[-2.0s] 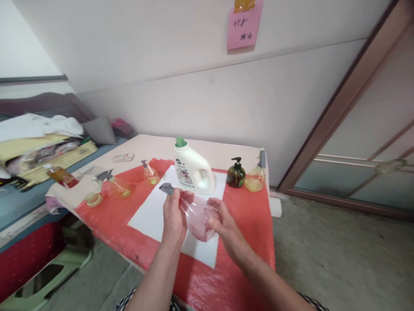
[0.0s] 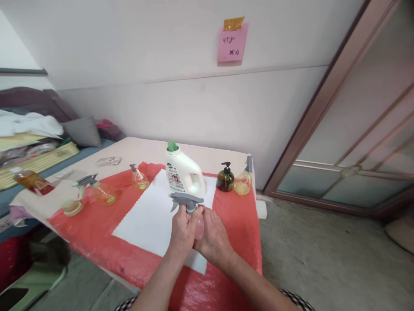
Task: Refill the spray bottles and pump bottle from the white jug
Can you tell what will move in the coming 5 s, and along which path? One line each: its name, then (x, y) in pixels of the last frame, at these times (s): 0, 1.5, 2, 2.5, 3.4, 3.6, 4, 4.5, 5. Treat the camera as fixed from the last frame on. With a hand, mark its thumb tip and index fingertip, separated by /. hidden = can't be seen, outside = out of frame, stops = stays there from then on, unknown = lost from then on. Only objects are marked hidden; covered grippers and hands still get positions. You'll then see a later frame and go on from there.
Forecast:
pink spray bottle: (197, 223) (219, 195) (224, 194) (217, 188) stops
smooth yellow spray bottle: (140, 180) (140, 180) (140, 176) (144, 177) (189, 239) (184, 231) (179, 242) (184, 229) (173, 224)
grey spray head with peach trigger: (133, 168) (133, 168) (134, 168) (124, 170) (167, 194) (162, 196) (162, 198) (136, 196) (86, 215)
left hand: (200, 207)/(196, 205) (183, 208)/(184, 208) (145, 176)/(142, 172) (126, 170)/(125, 172) (174, 199)/(182, 202) (172, 199)/(179, 202) (168, 203)/(175, 206) (140, 196)/(144, 197) (91, 206)/(102, 207)
right hand: (192, 236)/(196, 207) (218, 197)/(230, 185) (211, 199)/(216, 193) (206, 204)/(209, 197) (200, 239)/(181, 221) (180, 251)/(181, 213) (186, 238)/(177, 226) (185, 244)/(187, 219) (170, 235)/(177, 212)

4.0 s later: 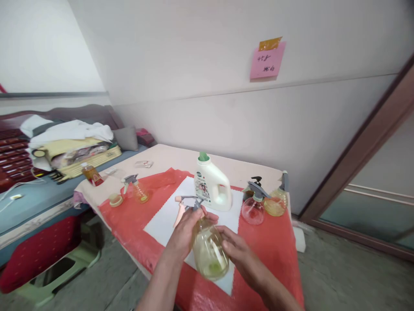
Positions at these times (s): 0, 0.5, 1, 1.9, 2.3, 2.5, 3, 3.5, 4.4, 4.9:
smooth yellow spray bottle: (210, 251) (211, 239) (199, 231) (192, 232) stops
grey spray head with peach trigger: (193, 203) (169, 198) (129, 207) (130, 205) (134, 204) (138, 204) (143, 201) stops
white jug with green spout: (212, 183) (212, 183) (212, 183) (212, 184) (253, 217) (263, 230) (266, 231) (267, 226) (267, 225) (267, 223)
left hand: (203, 209)/(207, 213) (177, 198)/(179, 199) (137, 200)/(144, 202) (135, 199)/(140, 202) (138, 199)/(143, 203) (142, 199)/(147, 203) (148, 198)/(151, 201) stops
right hand: (219, 247)/(209, 234) (213, 255)/(215, 229) (196, 242)/(204, 220) (203, 185)/(214, 181) (232, 224)/(239, 201) (237, 235)/(237, 205) (238, 231)/(233, 205) (237, 227)/(231, 203) (238, 224)/(228, 201) (238, 222)/(228, 201)

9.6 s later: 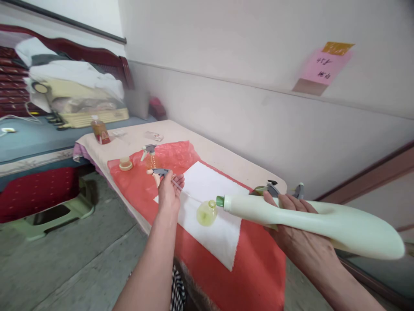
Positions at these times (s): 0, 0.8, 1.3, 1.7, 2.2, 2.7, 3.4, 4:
grey spray head with peach trigger: (160, 173) (161, 173) (162, 173) (161, 173) (161, 173) (161, 173) (165, 172) (169, 171)
white jug with green spout: (305, 220) (302, 219) (302, 218) (300, 217) (301, 218) (300, 223) (257, 183) (235, 181)
right hand: (269, 215)/(265, 192) (269, 213)/(262, 191) (268, 213)/(262, 191) (267, 213)/(262, 192) (269, 214)/(262, 193) (266, 216)/(265, 194) (247, 184)/(255, 180) (219, 216)/(232, 203)

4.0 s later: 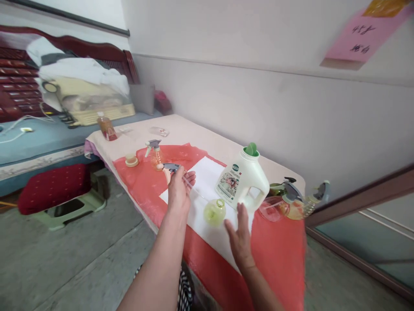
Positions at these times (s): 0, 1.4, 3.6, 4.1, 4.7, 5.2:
smooth yellow spray bottle: (215, 213) (259, 224) (263, 239) (264, 236) (264, 240) (253, 229)
grey spray head with peach trigger: (171, 168) (249, 185) (244, 188) (242, 189) (246, 189) (243, 185)
left hand: (183, 165)/(185, 171) (258, 192)/(252, 190) (253, 195)/(255, 204) (249, 194)/(252, 200) (256, 198)/(254, 202) (250, 192)/(241, 194)
right hand: (227, 215)/(241, 201) (258, 238)/(264, 215) (276, 224)/(256, 224) (271, 237)/(262, 218) (281, 226)/(257, 221) (265, 237)/(248, 223)

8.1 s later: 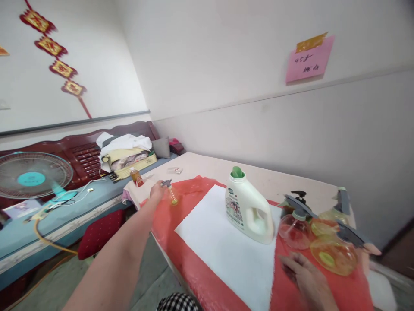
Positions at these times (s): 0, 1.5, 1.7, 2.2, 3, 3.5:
ribbed yellow spray bottle: (173, 196) (248, 271) (241, 261) (244, 250) (220, 241) (220, 241)
grey spray head with pale green trigger: (166, 183) (225, 211) (211, 216) (157, 220) (149, 216) (147, 216)
white jug with green spout: (247, 207) (247, 207) (247, 207) (247, 207) (241, 200) (256, 209)
left hand: (167, 184)/(164, 181) (230, 217)/(232, 222) (222, 215)/(225, 221) (162, 209)/(169, 211) (161, 208)/(167, 210) (162, 207)/(167, 208)
right hand: (279, 254)/(290, 265) (264, 269)/(239, 251) (243, 279)/(235, 244) (241, 265)/(248, 238) (236, 220)/(257, 212) (246, 220)/(265, 211)

